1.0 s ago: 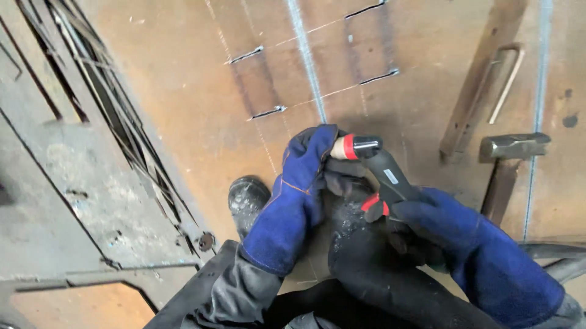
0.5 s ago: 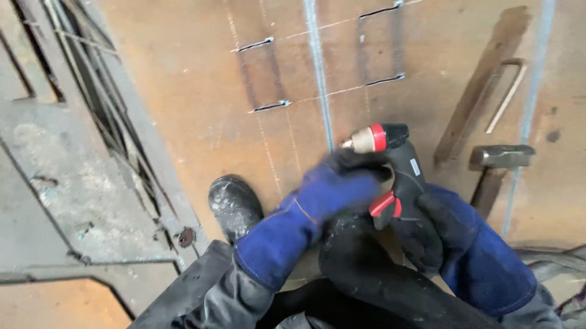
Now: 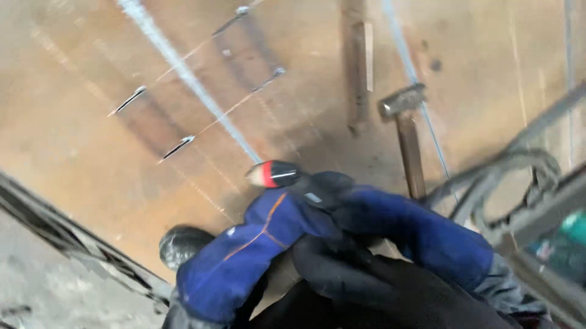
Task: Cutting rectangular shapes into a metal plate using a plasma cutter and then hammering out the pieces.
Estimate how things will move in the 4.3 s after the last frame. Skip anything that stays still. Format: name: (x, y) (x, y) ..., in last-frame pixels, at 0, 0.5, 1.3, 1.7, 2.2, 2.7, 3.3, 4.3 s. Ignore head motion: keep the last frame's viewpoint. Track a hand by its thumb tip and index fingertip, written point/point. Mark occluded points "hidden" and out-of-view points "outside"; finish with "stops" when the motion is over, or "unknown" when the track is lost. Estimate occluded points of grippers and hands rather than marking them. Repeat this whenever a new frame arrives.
black and red plasma cutter torch: (311, 195) (273, 211) (294, 195) (291, 194) (289, 195) (300, 196) (286, 201) (289, 193)
wooden-handled hammer: (407, 131) (411, 132) (465, 71) (470, 40) (307, 48) (256, 67) (270, 56) outside
left hand: (344, 215)/(356, 184) (307, 221)/(318, 196) (330, 204)/(328, 204) (328, 207)/(319, 206) (326, 208)/(321, 208) (334, 204)/(328, 205) (323, 211)/(323, 205) (318, 198)/(324, 193)
right hand: (350, 207)/(337, 201) (389, 157)/(420, 143) (324, 154)/(320, 145) (337, 125)/(345, 107) (313, 153)/(317, 145) (275, 129)/(279, 135) (298, 122)/(305, 126) (315, 119)/(324, 121)

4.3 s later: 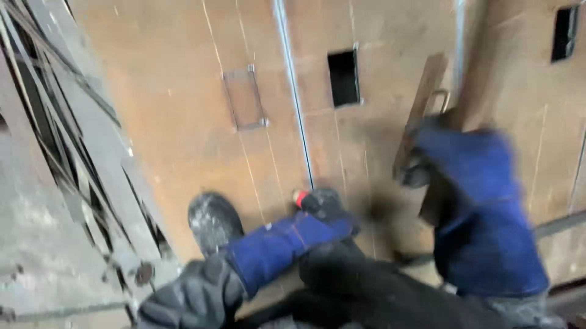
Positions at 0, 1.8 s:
black and red plasma cutter torch: (319, 204) (292, 162)
left hand: (344, 218)/(349, 215) (327, 162)/(335, 182)

